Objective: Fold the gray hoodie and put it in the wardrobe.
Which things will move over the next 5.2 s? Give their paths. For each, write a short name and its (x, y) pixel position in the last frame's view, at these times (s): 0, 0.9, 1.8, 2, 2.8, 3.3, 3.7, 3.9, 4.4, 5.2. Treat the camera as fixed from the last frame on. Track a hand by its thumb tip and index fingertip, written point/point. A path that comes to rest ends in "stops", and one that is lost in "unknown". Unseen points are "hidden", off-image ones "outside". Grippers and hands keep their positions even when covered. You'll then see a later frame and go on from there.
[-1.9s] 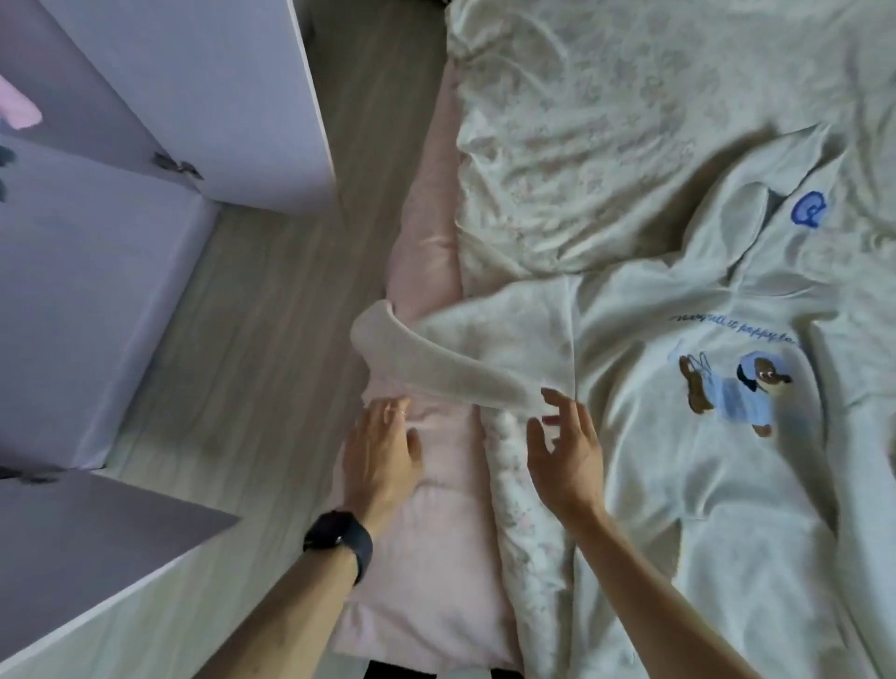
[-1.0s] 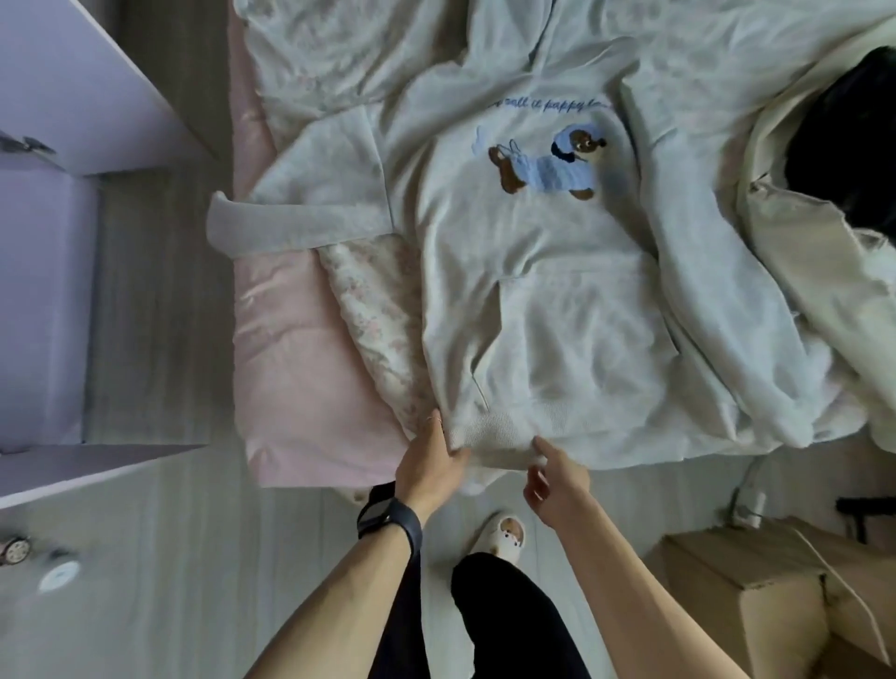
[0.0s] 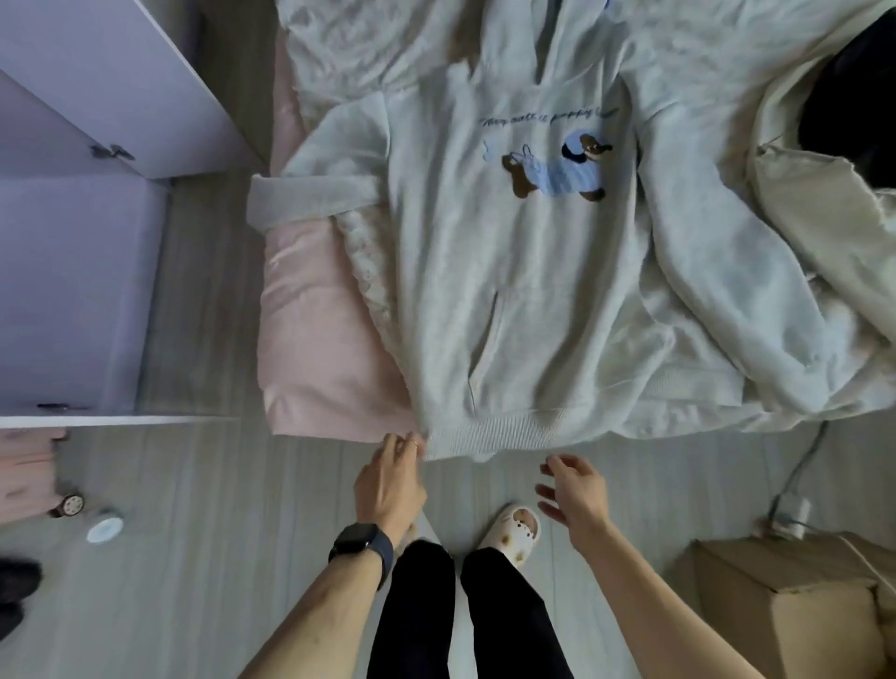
gray hoodie with dog print: (546, 245) (548, 255) (628, 192) (675, 151) (789, 56) outside (735, 147) (669, 191) (628, 225) (608, 231)
left hand: (409, 475)/(417, 453) (493, 403)/(478, 363) (677, 194)/(700, 146) (724, 134)/(722, 85) outside outside (809, 156)/(790, 129) (716, 272)/(691, 250) (682, 322)/(670, 287) (609, 391)/(594, 354)
right hand: (551, 462)/(547, 465) (644, 425)/(649, 433) outside outside outside outside (872, 247)/(872, 248) (771, 319)/(754, 342) (811, 372)/(818, 400) (750, 368)/(781, 327)

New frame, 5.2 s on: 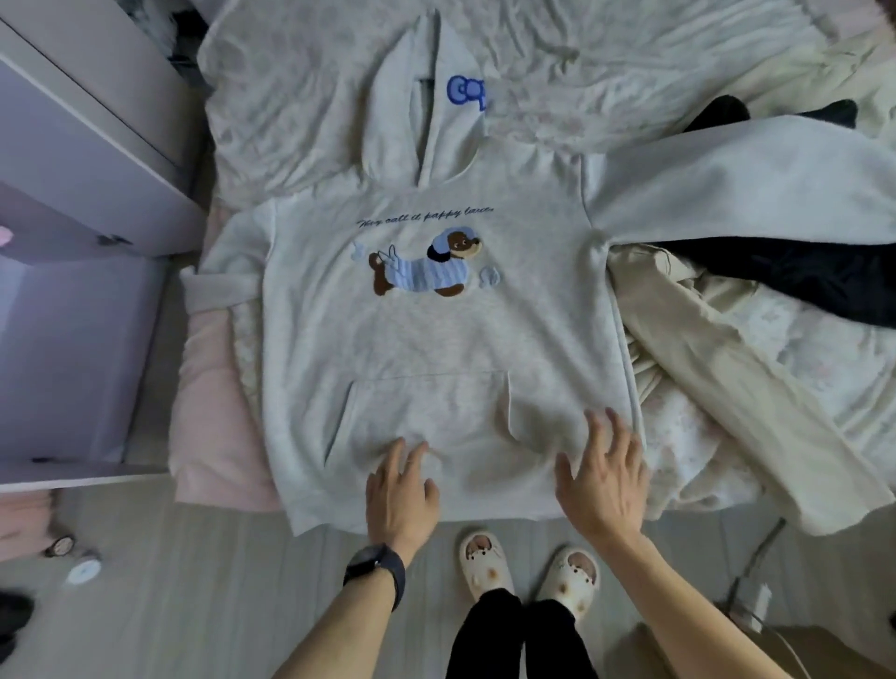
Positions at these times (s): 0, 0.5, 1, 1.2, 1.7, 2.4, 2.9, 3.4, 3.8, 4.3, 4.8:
gray hoodie with dog print: (434, 322) (426, 330) (410, 355) (405, 345) (405, 345) (558, 164) (490, 271) (425, 325) (419, 321) (412, 307) (451, 267)
left hand: (429, 479)/(423, 440) (296, 506)/(291, 510) (319, 521)/(292, 484) (416, 465)/(423, 414) (590, 330)/(590, 287) (853, 105)/(831, 125) (577, 60)/(572, 60) (313, 278)/(306, 285) (297, 298)/(282, 293) (414, 243)/(415, 210) (550, 160)/(545, 162)
right hand: (559, 458)/(592, 416) (586, 474)/(624, 490) (583, 528)/(625, 515) (501, 474)/(506, 422) (686, 309)/(687, 305) outside (692, 136)/(674, 154) (526, 247)/(520, 272) (520, 280)/(519, 283) (535, 261)/(522, 267) (560, 257)/(545, 273)

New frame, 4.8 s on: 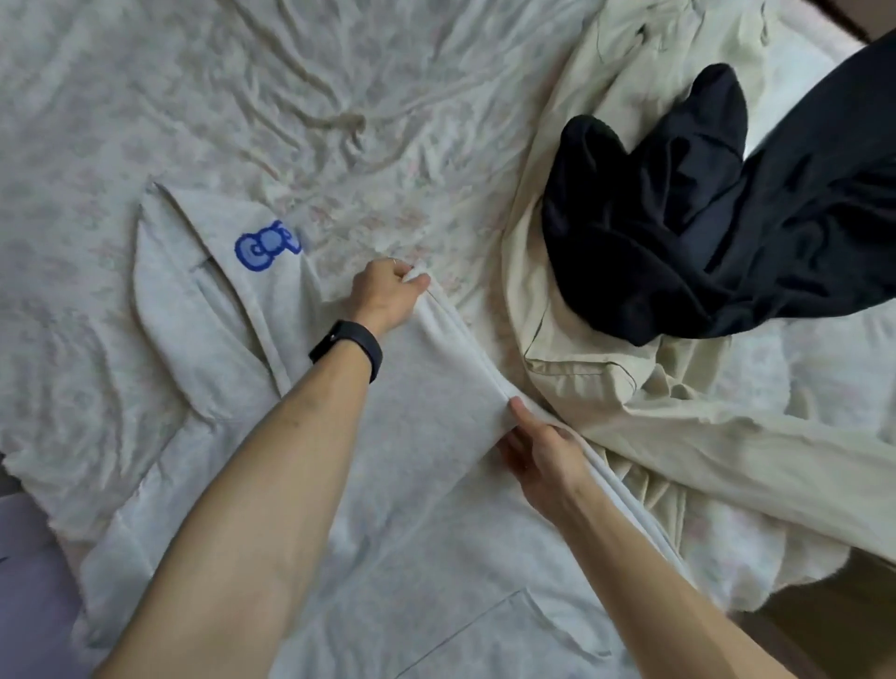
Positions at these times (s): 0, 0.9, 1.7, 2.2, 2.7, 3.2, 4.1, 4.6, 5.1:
gray hoodie with dog print: (392, 504) (397, 533) (333, 587) (220, 628) (142, 558) (120, 642) (101, 621) outside (333, 587)
left hand: (425, 278)/(418, 278) (402, 408)/(385, 373) (268, 605)/(238, 575) (54, 667)/outside outside (73, 675)/(91, 668) outside outside (266, 637)/(213, 579)
right hand: (507, 402)/(499, 414) (497, 423)/(511, 365) (350, 555)/(317, 516) (95, 636)/(80, 601) (110, 638)/(104, 609) (34, 618)/(56, 610) (108, 675)/(117, 652) outside (403, 466)/(421, 427)

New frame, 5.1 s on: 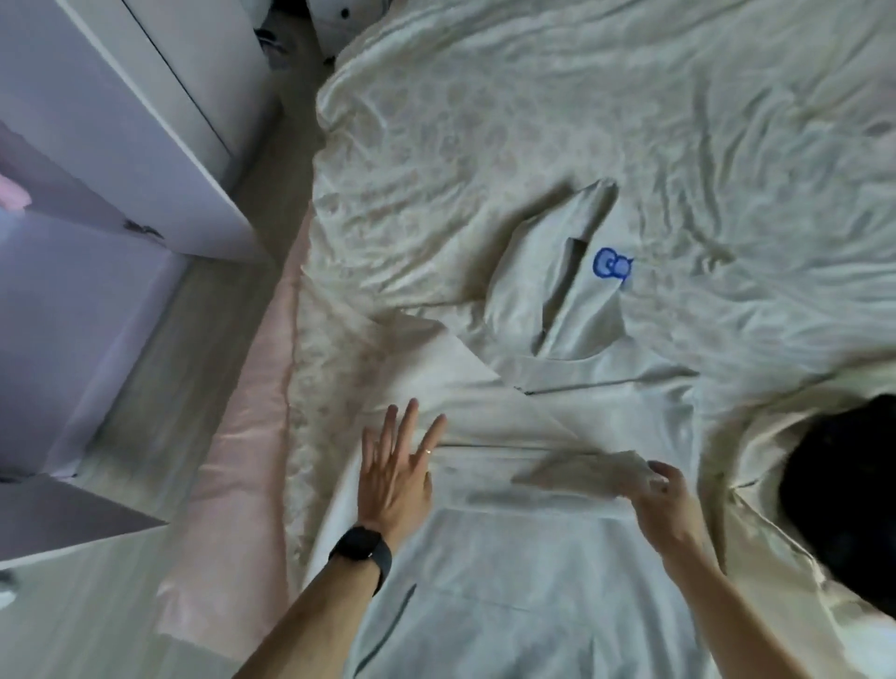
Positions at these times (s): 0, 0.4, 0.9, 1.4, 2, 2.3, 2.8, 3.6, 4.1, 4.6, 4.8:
gray hoodie with dog print: (518, 504) (532, 511) (529, 519) (543, 510) (535, 509) (502, 500) (479, 493) (509, 508) (522, 509) stops
left hand: (420, 485)/(435, 419) (429, 473)/(435, 426) (497, 523)/(519, 504) (546, 528)/(552, 516) (387, 467)/(374, 426) (367, 440)/(371, 414) (379, 416)/(384, 390) (431, 342)/(423, 316) (460, 367)/(456, 333) (512, 450)/(513, 408) (497, 493)/(507, 453)
right hand: (625, 481)/(642, 469) (589, 543)/(592, 486) (621, 575)/(615, 542) (674, 466)/(677, 481) (462, 409)/(484, 375) (394, 329)/(429, 324) (414, 362)/(438, 332) (577, 424)/(590, 436) (522, 426)/(544, 396) (590, 495)/(612, 463) (591, 516)/(602, 480)

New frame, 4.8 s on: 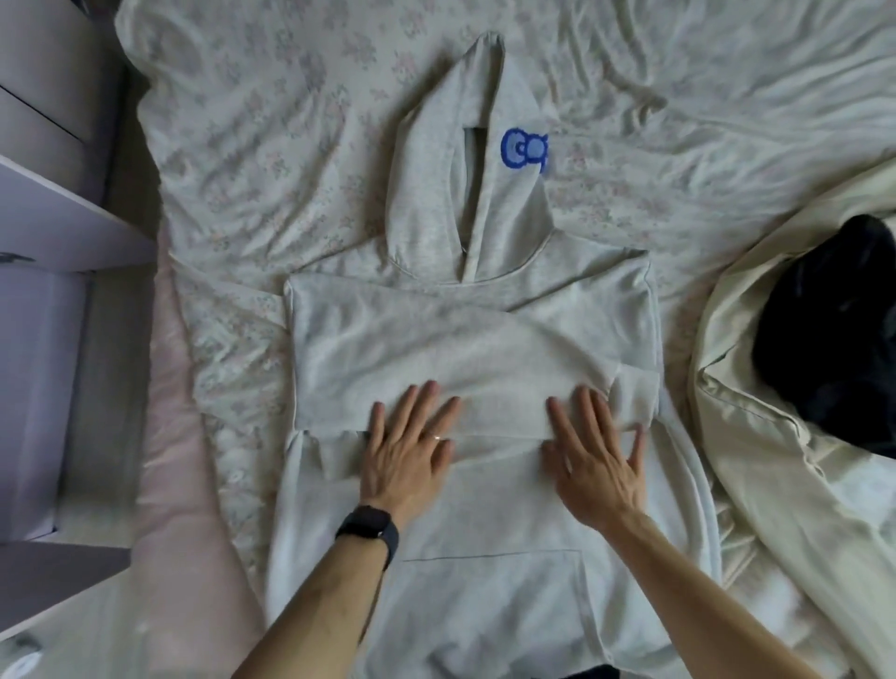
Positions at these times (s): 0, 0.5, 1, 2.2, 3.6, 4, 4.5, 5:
gray hoodie with dog print: (479, 455) (486, 444) (485, 471) outside (491, 523) (484, 510) (479, 512) (479, 498)
left hand: (447, 444)/(448, 399) (329, 605)/(272, 588) outside outside (246, 416)/(238, 437) (278, 415)/(269, 409) (363, 409)/(353, 412) (342, 401)/(337, 400)
right hand: (552, 439)/(558, 397) (620, 577)/(677, 532) (664, 663)/(680, 655) outside (701, 403)/(698, 411) (656, 408)/(666, 384) (565, 414)/(571, 406) (574, 392)/(587, 389)

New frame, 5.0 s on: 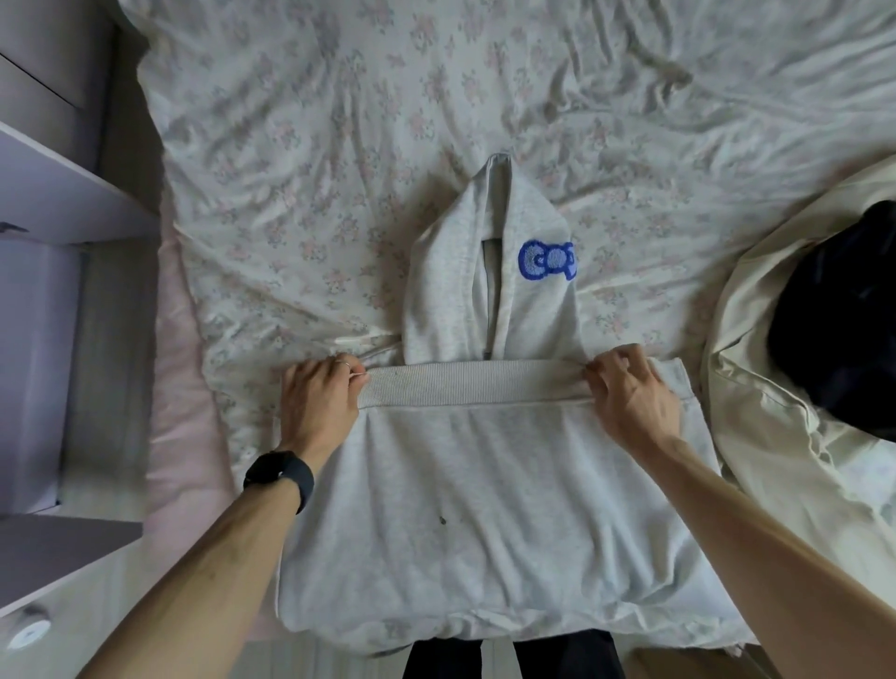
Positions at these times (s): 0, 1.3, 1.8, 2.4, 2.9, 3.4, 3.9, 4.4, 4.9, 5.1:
gray hoodie with dog print: (493, 476) (501, 495) (521, 426) (514, 476) (504, 493) (498, 498) (498, 498) (498, 498) (497, 493) (506, 501)
left hand: (356, 379)/(351, 378) (411, 372)/(395, 355) (457, 232)/(449, 235) (451, 278)/(444, 265) (431, 589)/(461, 557) (482, 536)/(457, 456) (452, 458)/(439, 402) (572, 525)/(546, 452) (597, 577)/(590, 498) (732, 662)/(735, 566)
right hand: (589, 374)/(601, 371) (566, 387)/(566, 375) (555, 224)/(559, 231) (619, 261)/(611, 233) (601, 576)/(579, 527) (536, 550)/(569, 475) (548, 447)/(574, 397) (587, 435)/(592, 387) (689, 415)/(682, 385) (732, 451)/(715, 446)

